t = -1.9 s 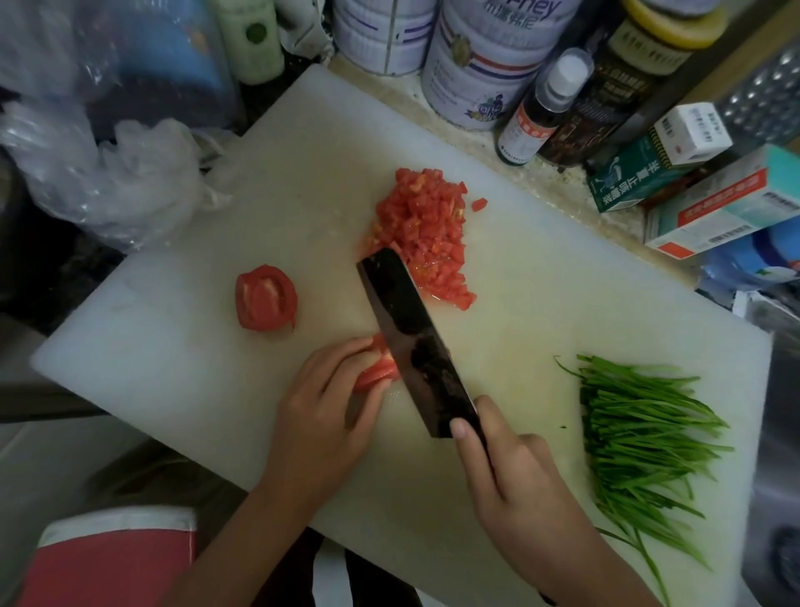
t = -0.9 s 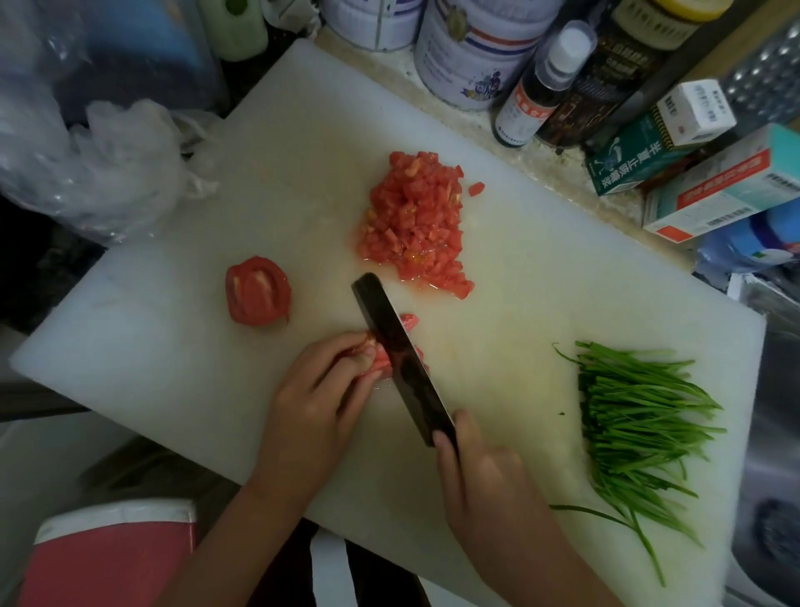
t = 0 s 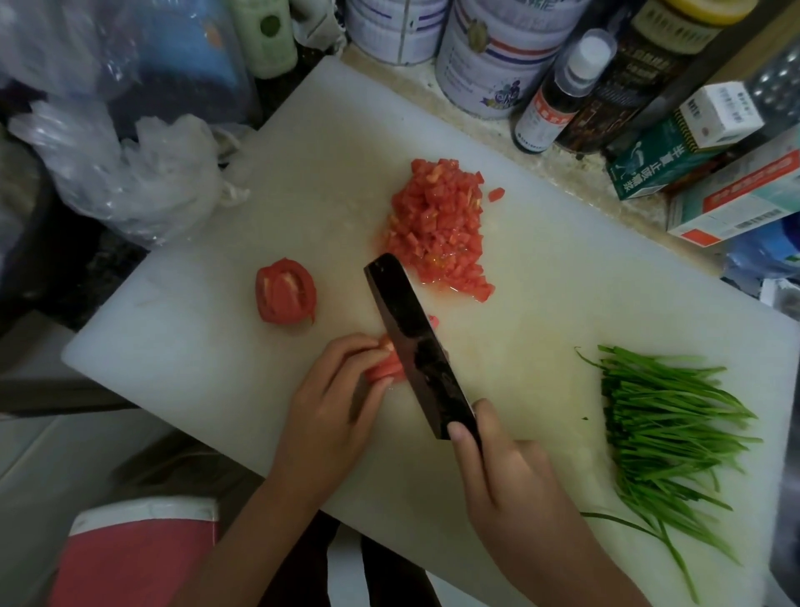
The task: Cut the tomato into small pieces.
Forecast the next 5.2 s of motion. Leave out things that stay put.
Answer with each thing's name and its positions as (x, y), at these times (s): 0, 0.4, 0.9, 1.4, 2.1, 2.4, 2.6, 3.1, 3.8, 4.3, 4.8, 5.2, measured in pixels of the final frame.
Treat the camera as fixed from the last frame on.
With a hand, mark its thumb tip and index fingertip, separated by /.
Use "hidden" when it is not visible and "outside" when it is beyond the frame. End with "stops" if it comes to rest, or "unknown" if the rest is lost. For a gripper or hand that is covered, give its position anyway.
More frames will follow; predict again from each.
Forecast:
black kitchen knife: (425, 359) (390, 323) (406, 341) (429, 344) (379, 331) (404, 378) (384, 325) (399, 353) (375, 364) (360, 305) (416, 398) (484, 367)
bunch of tomato slices: (386, 363) (405, 352) (393, 359) (384, 360) (404, 352) (401, 355) (401, 351) (369, 363) (401, 351) (404, 339) (412, 347) (405, 352)
left hand: (383, 371)/(379, 347) (383, 369)/(382, 348) (379, 366)/(380, 351) (376, 373)/(374, 353) (369, 377)/(370, 369) (367, 372)/(366, 365) (369, 373)/(367, 365) (355, 382)/(350, 355) (353, 378)/(357, 366) (354, 369)/(361, 364) (354, 368)/(359, 358) (398, 375)/(373, 339)
right hand: (454, 439)/(455, 443) (409, 372)/(413, 349) (422, 398)/(427, 386) (457, 426)/(456, 427) (400, 379)/(410, 355) (412, 443)/(423, 430) (404, 376)/(411, 361) (420, 441)/(429, 452) (405, 421)/(419, 445) (365, 367)/(376, 359) (448, 449)/(449, 431) (513, 429)/(512, 424)

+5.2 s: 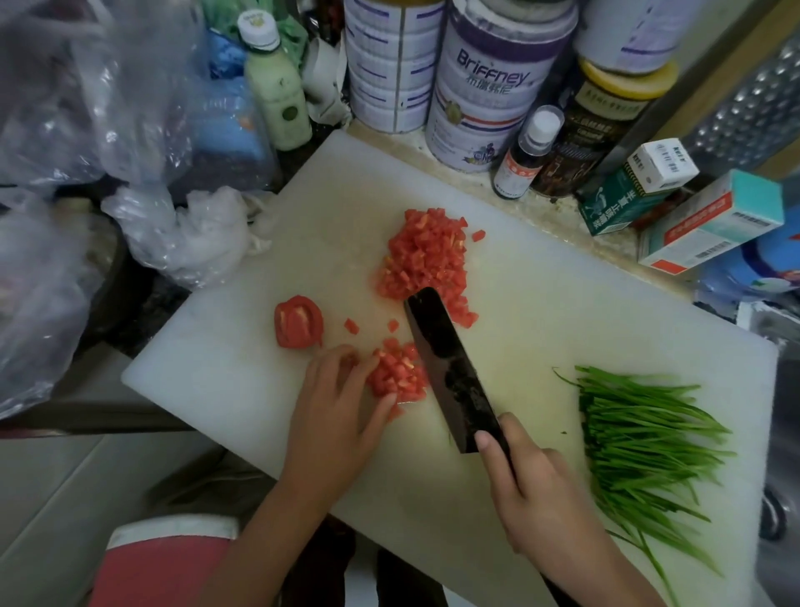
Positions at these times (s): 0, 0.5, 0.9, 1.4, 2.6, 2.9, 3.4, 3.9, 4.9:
black kitchen knife: (458, 382) (444, 353) (439, 347) (409, 322) (448, 400) (430, 391) (431, 341) (486, 246) (400, 429)
bunch of tomato slices: (398, 372) (412, 371) (410, 370) (405, 369) (407, 381) (407, 365) (407, 334) hidden hidden
left hand: (390, 391)/(370, 361) (404, 368)/(400, 344) (405, 365)/(400, 350) (405, 367)/(399, 356) (390, 339)/(384, 316) (420, 346)/(419, 327) (421, 304)/(425, 283) (460, 216)/(457, 202) (275, 305)/(273, 286)
right hand: (479, 432)/(483, 431) (468, 407)/(471, 406) (463, 410)/(463, 412) (426, 363)/(431, 361) (445, 454)/(438, 456) (414, 430)/(397, 430) (422, 386)/(392, 399) (487, 274)/(468, 293) (450, 450)/(450, 460)

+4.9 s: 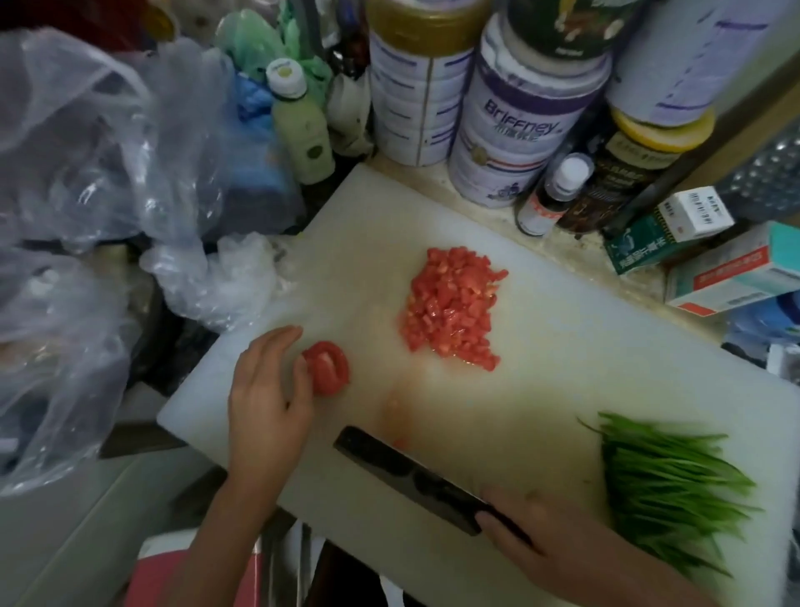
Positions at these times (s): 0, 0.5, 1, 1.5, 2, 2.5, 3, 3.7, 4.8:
black kitchen knife: (422, 486) (454, 392) (453, 413) (456, 374) (400, 425) (393, 432) (360, 374) (398, 424) (377, 421)
tomato chunk: (325, 368) (327, 370) (322, 370) (345, 391) (355, 406) stops
left hand: (301, 359)/(298, 335) (348, 393)/(320, 337) (343, 394)/(312, 343) (362, 422)/(339, 367) (370, 434)/(350, 384) (364, 430)/(355, 379) (360, 425)/(350, 382) stops
right hand: (472, 513)/(472, 519) (497, 413)/(503, 431) (494, 432)/(495, 445) (498, 413)/(509, 433) (440, 482)/(436, 470) (419, 523)/(424, 477) (401, 482)/(404, 442) (414, 473)/(424, 468) (409, 485)/(417, 485)

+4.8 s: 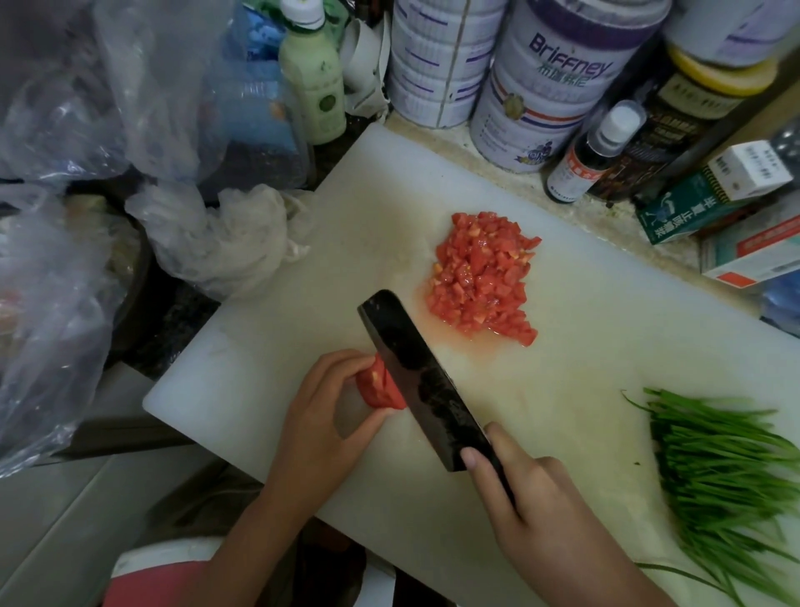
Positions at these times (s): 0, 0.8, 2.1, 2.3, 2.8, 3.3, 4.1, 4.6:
black kitchen knife: (425, 392) (391, 359) (403, 367) (419, 359) (413, 384) (412, 400) (393, 379) (405, 400)
left hand: (393, 407)/(379, 360) (389, 400)/(377, 359) (385, 404)/(374, 371) (385, 405)/(376, 368) (391, 408)/(376, 364) (389, 409)/(378, 368) (380, 396)/(375, 371) (378, 388)/(378, 358)
right hand: (473, 464)/(476, 465) (427, 413)/(432, 396) (423, 416)/(428, 427) (440, 407)/(443, 429) (454, 457)/(448, 440) (426, 485)/(439, 452) (408, 448)/(413, 440) (411, 461)/(420, 456)

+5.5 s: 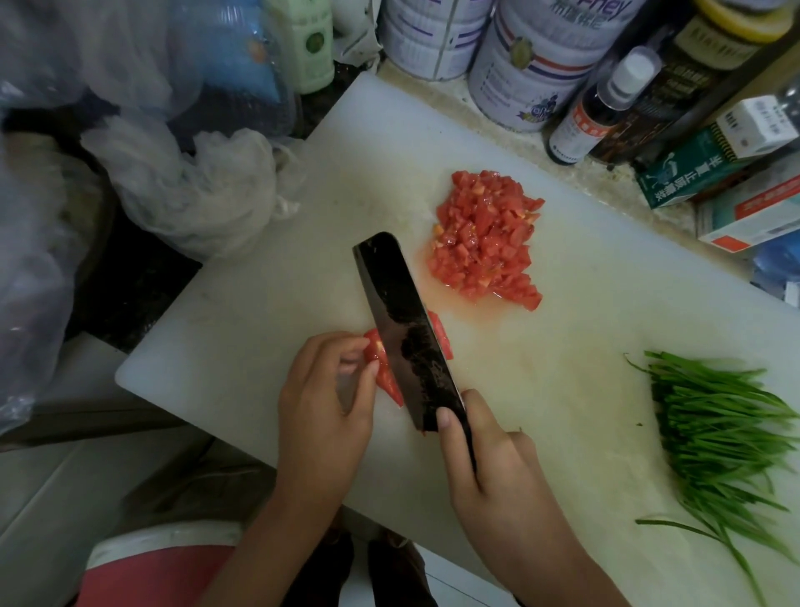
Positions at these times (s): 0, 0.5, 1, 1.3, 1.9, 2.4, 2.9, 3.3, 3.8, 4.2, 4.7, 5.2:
black kitchen knife: (411, 345) (400, 351) (378, 328) (403, 390) (396, 366) (498, 351) (549, 357) (531, 353) (505, 345) (499, 337) (500, 349) (494, 393)
tomato chunk: (381, 363) (382, 365) (404, 352) (410, 363) (412, 358) (412, 363) (416, 358) (410, 340) (418, 331) (410, 323) (424, 329) (416, 354)
left hand: (370, 359)/(367, 343) (365, 361)/(364, 344) (360, 357)/(363, 346) (364, 361)/(366, 347) (365, 358)/(367, 345) (370, 352)/(371, 341) (460, 426)/(434, 396) (422, 395)/(415, 369) (452, 334)/(373, 325) (434, 339)/(400, 307) (434, 355)/(418, 316) (426, 374)/(404, 308)
right hand: (443, 431)/(436, 423) (423, 421)/(427, 410) (400, 388)/(400, 392) (426, 436)/(423, 407) (419, 412)/(423, 385) (521, 401)/(518, 429) (583, 404)/(586, 429) (562, 395)/(567, 413) (541, 384)/(537, 393) (536, 372)/(533, 383) (536, 387)/(535, 392) (529, 457)/(507, 421)

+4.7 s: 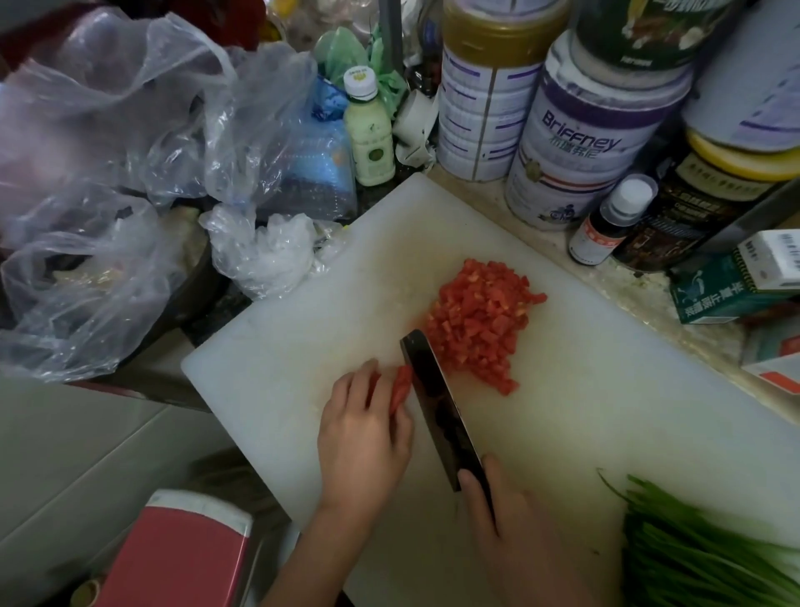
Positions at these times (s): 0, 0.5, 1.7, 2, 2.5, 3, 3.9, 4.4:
black kitchen knife: (441, 419) (420, 456) (411, 458) (417, 459) (418, 461) (418, 462) (439, 479) (452, 476)
tomato chunk: (395, 386) (372, 403) (368, 405) (359, 405) (365, 404) (367, 408) (389, 394) hidden
left hand: (396, 410)/(394, 373) (372, 421)/(377, 363) (357, 428)/(375, 383) (355, 388)/(322, 356) (353, 398)/(333, 394) (355, 401)/(359, 384) (394, 402)/(385, 363) (397, 396)/(401, 375)
right hand: (460, 464)/(464, 470) (399, 513)/(444, 492) (403, 524)/(413, 543) (414, 521)/(431, 509) (419, 519)/(429, 537) (420, 525)/(427, 538) (451, 543)/(465, 560) (460, 543)/(467, 567)

